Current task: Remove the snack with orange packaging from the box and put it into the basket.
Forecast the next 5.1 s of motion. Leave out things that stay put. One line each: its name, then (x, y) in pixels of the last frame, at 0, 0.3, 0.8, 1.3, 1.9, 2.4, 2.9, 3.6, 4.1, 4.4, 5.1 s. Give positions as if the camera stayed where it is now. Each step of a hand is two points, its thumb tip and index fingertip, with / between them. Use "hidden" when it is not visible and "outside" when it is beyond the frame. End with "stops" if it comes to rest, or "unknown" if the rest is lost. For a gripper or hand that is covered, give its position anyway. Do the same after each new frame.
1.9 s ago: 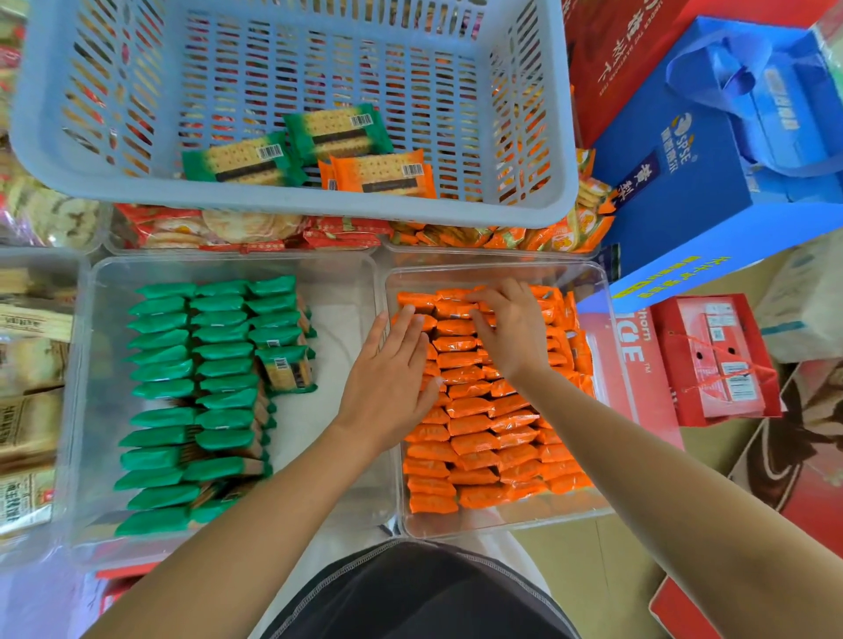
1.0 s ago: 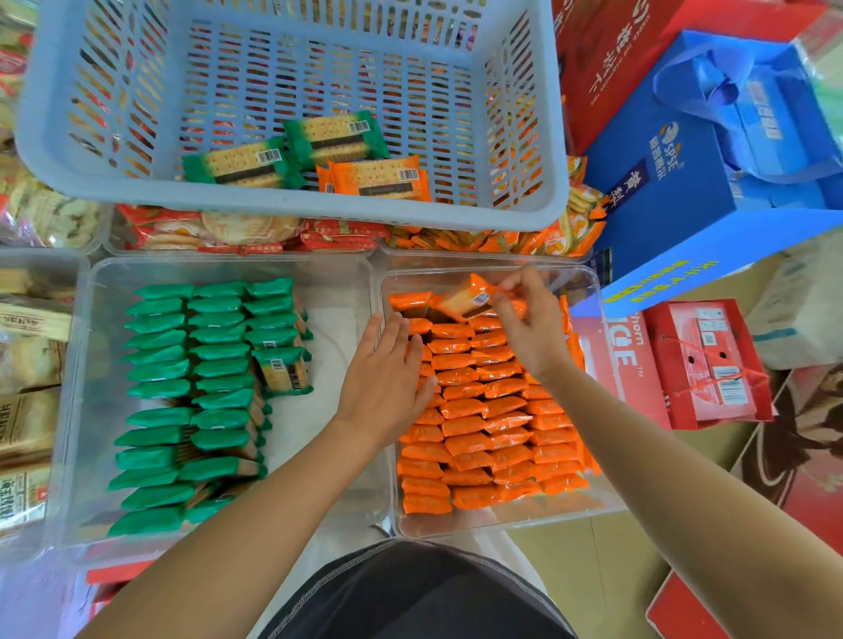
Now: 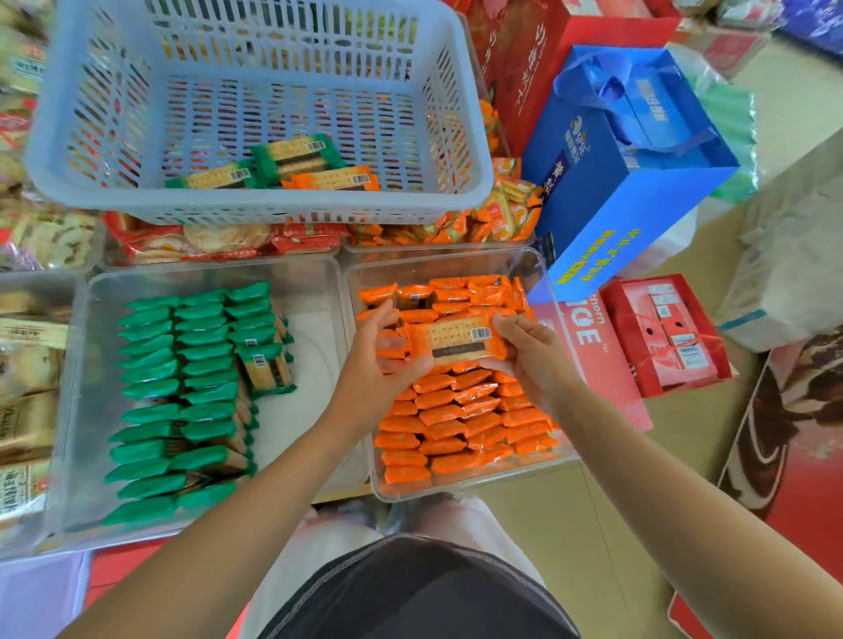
orange cracker packet: (457, 340) (458, 340) (451, 348) (444, 339) (421, 291) (412, 301) stops
orange cracker packet: (415, 295) (415, 295) (415, 295) (415, 295) (415, 295) (415, 295) (415, 295) (414, 296) (419, 283) (441, 267) (455, 339)
left hand: (428, 352)/(402, 306) (428, 354)/(425, 332) (398, 326)/(435, 367) (428, 373)/(421, 322) (399, 357)/(377, 331) (393, 351)/(383, 325) (387, 337)/(380, 309) (384, 339)/(384, 317) (385, 340)/(384, 319) (387, 338)/(378, 313) (409, 335)/(425, 332)
right hand: (493, 317)/(487, 329) (499, 318)/(480, 324) (492, 338)/(494, 346) (472, 328)/(476, 310) (443, 292)/(429, 274) (420, 315)/(420, 291) (428, 289)/(426, 279) (431, 289)/(428, 292) (439, 272)/(440, 278) (478, 264)/(476, 266) (491, 304)/(492, 322)

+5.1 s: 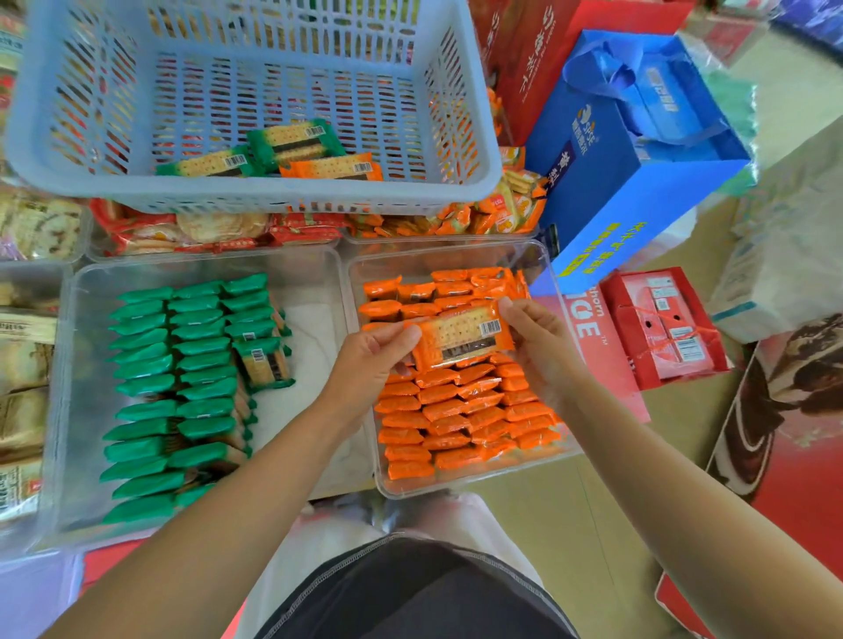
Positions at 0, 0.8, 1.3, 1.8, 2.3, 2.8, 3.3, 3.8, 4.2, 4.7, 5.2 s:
orange cracker packet: (462, 335) (448, 324) (452, 334) (449, 332) (438, 261) (418, 282) stops
orange cracker packet: (460, 458) (460, 458) (460, 458) (460, 458) (460, 458) (460, 458) (460, 458) (460, 458) (460, 458) (460, 458) (483, 452)
left hand: (415, 330)/(431, 327) (419, 335)/(423, 343) (417, 331)/(398, 340) (421, 350)/(403, 348) (416, 313)/(388, 286) (400, 317)/(369, 303) (402, 311)/(378, 292) (437, 403)/(431, 376) (471, 471)/(468, 414) (477, 482)/(468, 418) (477, 475)/(477, 434)
right hand: (499, 299)/(500, 317) (495, 322)/(490, 309) (496, 316)/(503, 326) (477, 296)/(466, 307) (454, 261)/(452, 244) (427, 281)/(424, 271) (412, 308)/(417, 286) (466, 362)/(455, 335) (513, 446)/(511, 441) stops

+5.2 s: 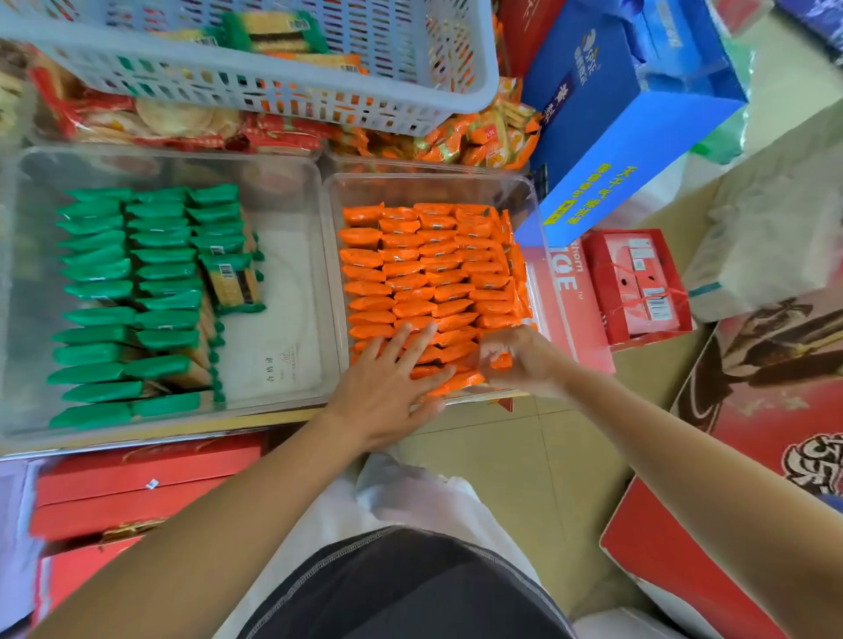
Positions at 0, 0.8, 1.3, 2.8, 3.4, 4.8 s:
orange cracker packet: (456, 383) (472, 370) (515, 314) (497, 339) (493, 333) (472, 387)
left hand: (448, 397)/(451, 365) (435, 416)/(428, 389) (461, 360)/(446, 368) (452, 314)/(461, 370) (470, 361)/(464, 314) (453, 422)/(449, 384)
right hand: (483, 374)/(485, 375) (499, 356)/(504, 356) (564, 304)/(576, 312) (542, 332)/(537, 331) (529, 334)/(528, 300) (478, 369)/(473, 360)

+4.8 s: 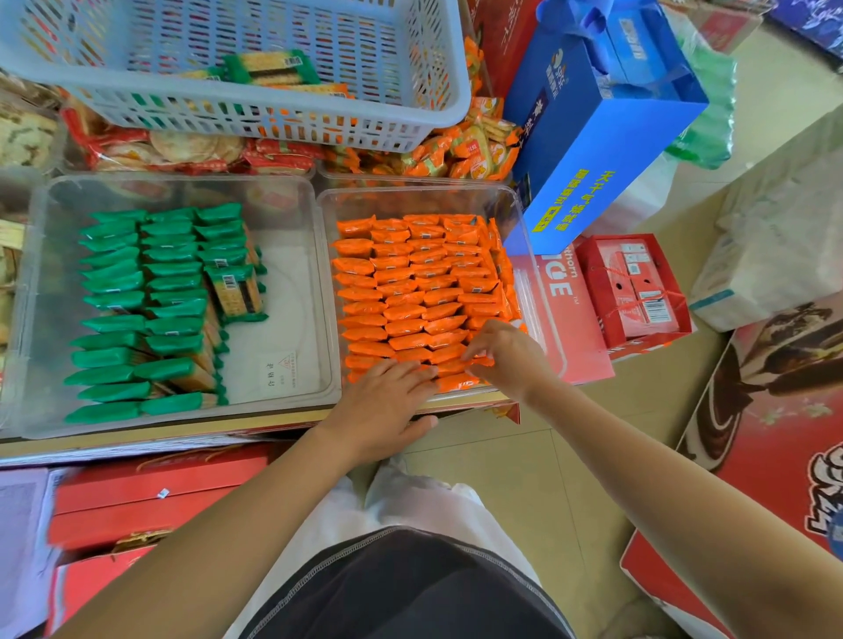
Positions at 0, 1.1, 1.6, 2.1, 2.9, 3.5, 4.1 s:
orange cracker packet: (454, 366) (495, 318) (486, 353) (476, 346) (475, 340) (472, 358) (453, 367)
left hand: (438, 415)/(439, 383) (441, 355)/(426, 323) (442, 349)/(449, 336) (458, 368)/(443, 321) (452, 350)/(449, 333) (432, 395)/(424, 379) (426, 399)/(426, 374)
right hand: (467, 368)/(463, 360) (535, 308)/(540, 310) (515, 317)/(523, 340) (506, 308)/(502, 327) (514, 300)/(495, 313) (481, 360)/(467, 343) (463, 361)/(452, 356)

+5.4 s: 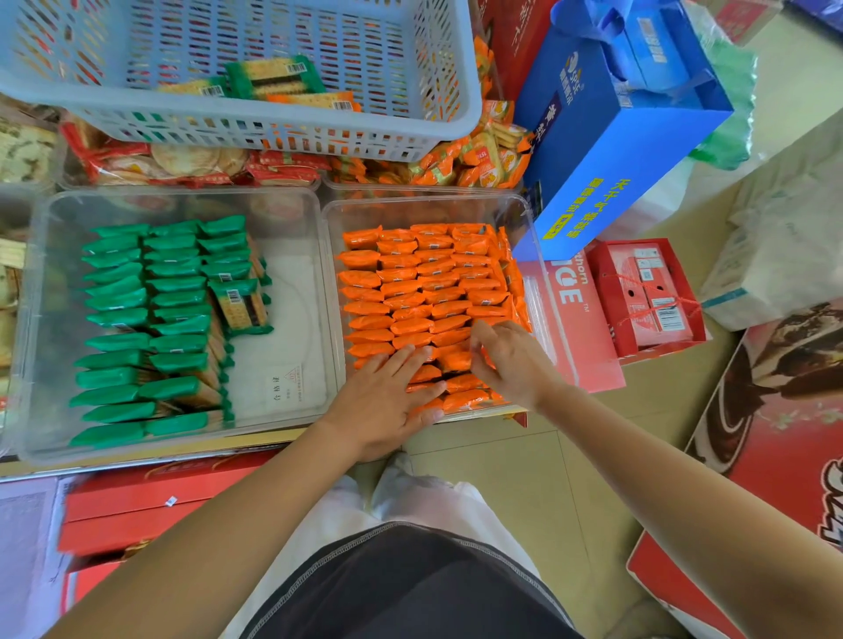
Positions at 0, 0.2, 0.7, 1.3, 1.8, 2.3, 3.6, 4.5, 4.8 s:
orange cracker packet: (457, 361) (461, 357) (479, 335) (481, 355) (479, 351) (465, 330) (478, 355) (457, 368) (459, 367)
left hand: (443, 407)/(448, 378) (442, 406)/(447, 377) (459, 350)/(448, 332) (435, 343)/(459, 354) (445, 371)/(445, 316) (435, 328)/(444, 353) (438, 408)/(435, 363) (437, 404)/(429, 368) (432, 397)/(426, 364)
right hand: (474, 354)/(475, 351) (483, 345)/(484, 342) (523, 330)/(528, 333) (518, 318)/(521, 339) (523, 321)/(525, 343) (509, 333)/(507, 319) (488, 352)/(476, 335) (471, 362)/(468, 361) (461, 358)/(460, 346)

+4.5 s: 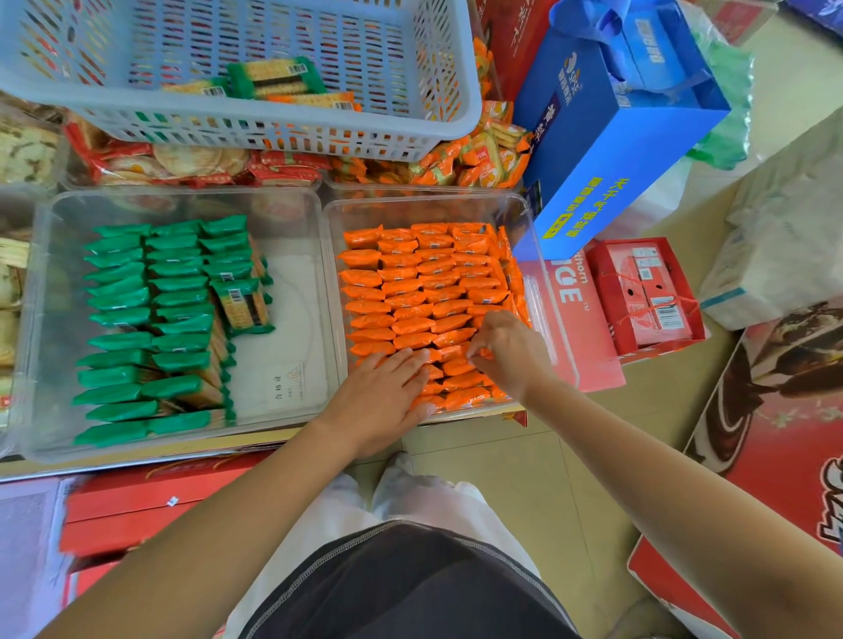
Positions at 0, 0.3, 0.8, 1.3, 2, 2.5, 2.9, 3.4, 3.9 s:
orange cracker packet: (452, 352) (452, 352) (458, 345) (479, 327) (472, 325) (478, 345) (460, 329) (485, 322) (473, 345)
left hand: (439, 401)/(431, 366) (434, 395)/(427, 362) (433, 392)/(431, 352) (451, 332)/(448, 321) (437, 344)/(434, 297) (446, 326)/(425, 382) (431, 330)/(439, 334) (437, 377)/(440, 322) (428, 394)/(439, 373)
right hand: (472, 360)/(469, 360) (462, 356)/(461, 344) (475, 336)/(473, 337) (517, 311)/(521, 318) (518, 325)/(520, 311) (519, 313)/(515, 325) (507, 339)/(501, 309) (505, 322)/(508, 285) (501, 346)/(484, 331)

